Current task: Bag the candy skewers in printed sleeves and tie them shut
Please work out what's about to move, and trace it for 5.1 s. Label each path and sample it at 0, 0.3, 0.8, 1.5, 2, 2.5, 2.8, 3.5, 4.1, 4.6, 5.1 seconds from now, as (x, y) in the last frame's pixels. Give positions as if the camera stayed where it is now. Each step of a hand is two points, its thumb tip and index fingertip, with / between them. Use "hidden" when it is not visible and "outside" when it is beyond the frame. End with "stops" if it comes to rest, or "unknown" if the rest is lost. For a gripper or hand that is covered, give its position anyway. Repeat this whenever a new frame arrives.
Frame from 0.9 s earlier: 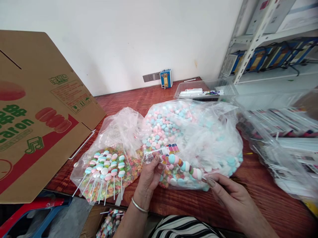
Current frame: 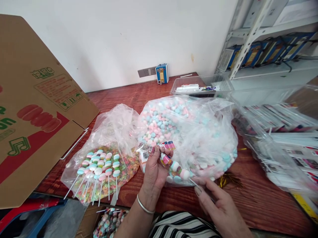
pastel marshmallow candy skewer: (175, 167) (175, 168) (174, 168) (178, 167) (179, 167) (179, 163) (177, 163) (178, 163) (179, 161) (181, 150) (184, 146)
clear printed candy sleeve: (155, 154) (159, 150) (160, 151) (166, 150) (163, 147) (162, 148) (162, 148) (163, 145) (168, 142) (170, 137) (173, 131)
left hand: (159, 147)/(159, 149) (160, 143)/(162, 147) (160, 144)/(163, 148) (168, 145)/(172, 151) (168, 146)/(173, 150) (167, 145)/(172, 148) (165, 144)/(172, 149) (168, 139)/(168, 137) (168, 139)/(175, 144) (181, 140)/(176, 136) (189, 141)/(182, 132)
right hand: (195, 187)/(191, 184) (189, 185)/(187, 193) (189, 189)/(186, 191) (189, 187)/(186, 190) (191, 181)/(189, 193) (194, 179)/(194, 186) (190, 178)/(190, 185) (189, 177)/(189, 177) (191, 175)/(189, 185) (194, 168)/(193, 174) (194, 164)/(193, 172)

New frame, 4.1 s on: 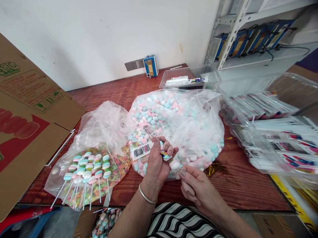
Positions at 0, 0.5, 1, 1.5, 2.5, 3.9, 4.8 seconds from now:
pastel marshmallow candy skewer: (168, 157) (170, 145) (172, 142) (171, 143) (171, 143) (173, 140) (174, 142)
clear printed candy sleeve: (156, 139) (158, 133) (161, 127) (161, 130) (164, 132) (165, 130) (166, 131)
left hand: (155, 136)/(164, 140) (169, 136)/(165, 131) (177, 137)/(170, 127) (160, 121)/(162, 118) (164, 121)/(167, 121) (166, 118)/(168, 119) (165, 118)/(171, 120)
right hand: (180, 170)/(179, 179) (183, 162)/(182, 168) (183, 158)/(183, 166) (182, 159)/(180, 159) (184, 160)/(182, 162) (189, 160)/(185, 156) (190, 159)/(185, 160)

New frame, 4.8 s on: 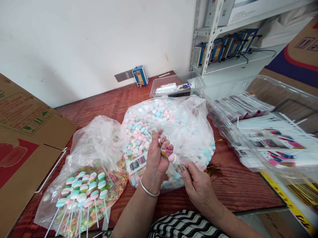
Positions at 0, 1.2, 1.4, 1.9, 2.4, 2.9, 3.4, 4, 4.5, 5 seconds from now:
pastel marshmallow candy skewer: (166, 153) (171, 151) (170, 150) (172, 149) (176, 146) (175, 149) (175, 150) (172, 153) (173, 152) (170, 152)
clear printed candy sleeve: (158, 143) (164, 145) (163, 143) (165, 141) (168, 137) (166, 139) (164, 142) (164, 144) (165, 143) (162, 144)
left hand: (155, 130)/(161, 131) (167, 137)/(171, 133) (165, 135)/(168, 131) (169, 138)/(169, 135) (172, 140)/(170, 135) (173, 145)/(173, 142) (173, 145)/(174, 140) (170, 139)/(173, 144) (172, 140)/(177, 146) (167, 138)/(170, 141)
right hand: (183, 168)/(179, 170) (182, 161)/(181, 168) (182, 162)/(181, 170) (183, 163)/(184, 171) (186, 161)/(184, 165) (186, 163)/(182, 152) (186, 163)/(179, 152) (186, 168)/(176, 157) (185, 164)/(176, 154) (188, 170)/(186, 168)

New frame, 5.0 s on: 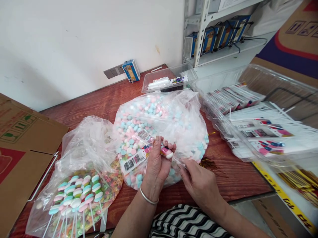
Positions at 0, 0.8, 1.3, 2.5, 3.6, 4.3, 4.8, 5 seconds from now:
pastel marshmallow candy skewer: (163, 149) (162, 149) (161, 148) (162, 148) (165, 143) (164, 146) (165, 144) (161, 148)
clear printed candy sleeve: (154, 143) (155, 141) (156, 142) (158, 142) (160, 138) (160, 141) (162, 140) (158, 145)
left hand: (159, 136)/(162, 139) (154, 129)/(155, 128) (149, 126)/(152, 124) (155, 130)/(161, 129) (168, 133)/(168, 137) (158, 129)/(160, 129) (163, 132)/(166, 131) (152, 127)/(154, 125)
right hand: (182, 166)/(180, 165) (178, 168)/(177, 169) (178, 169)/(175, 165) (177, 164)/(174, 175) (181, 162)/(179, 161) (180, 161)/(177, 160) (179, 159)/(178, 166) (178, 162)/(180, 171)

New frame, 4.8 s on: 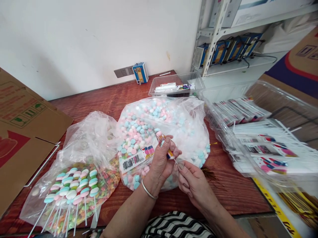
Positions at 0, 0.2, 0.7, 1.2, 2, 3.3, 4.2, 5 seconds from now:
clear printed candy sleeve: (164, 143) (159, 147) (164, 144) (169, 142) (167, 143) (162, 151) (165, 146) (166, 151)
left hand: (166, 135)/(169, 135) (156, 130)/(158, 128) (169, 137)/(170, 137) (172, 154)/(169, 149) (171, 154)/(170, 153) (162, 144)/(165, 142) (166, 159)/(169, 162) (163, 160)/(165, 163)
right hand: (179, 164)/(176, 171) (178, 168)/(178, 177) (175, 165)/(176, 174) (174, 167)/(171, 170) (171, 150)/(173, 147) (165, 155)/(169, 156) (168, 153)/(171, 151) (172, 160)/(174, 161)

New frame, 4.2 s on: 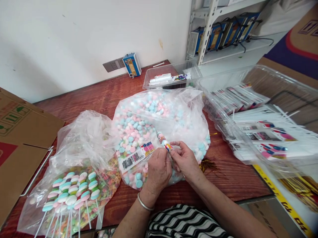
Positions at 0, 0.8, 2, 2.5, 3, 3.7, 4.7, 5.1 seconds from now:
pastel marshmallow candy skewer: (165, 143) (167, 148) (178, 174) (177, 178) (175, 184) (166, 167) (167, 146) (174, 145)
clear printed candy sleeve: (164, 142) (167, 147) (177, 170) (177, 175) (174, 182) (165, 165) (166, 144) (173, 143)
left hand: (167, 155)/(170, 158) (164, 157)/(166, 159) (174, 195)/(180, 197) (173, 201)/(180, 203) (171, 211)/(179, 217) (172, 168)/(168, 154) (172, 154)/(176, 152) (177, 156)/(183, 153)
right hand: (169, 148)/(171, 146) (173, 156)/(175, 156) (191, 197)/(186, 191) (192, 204)/(186, 200) (194, 211)/(187, 214) (183, 193)/(180, 191) (180, 172)/(178, 176) (181, 160)/(178, 161)

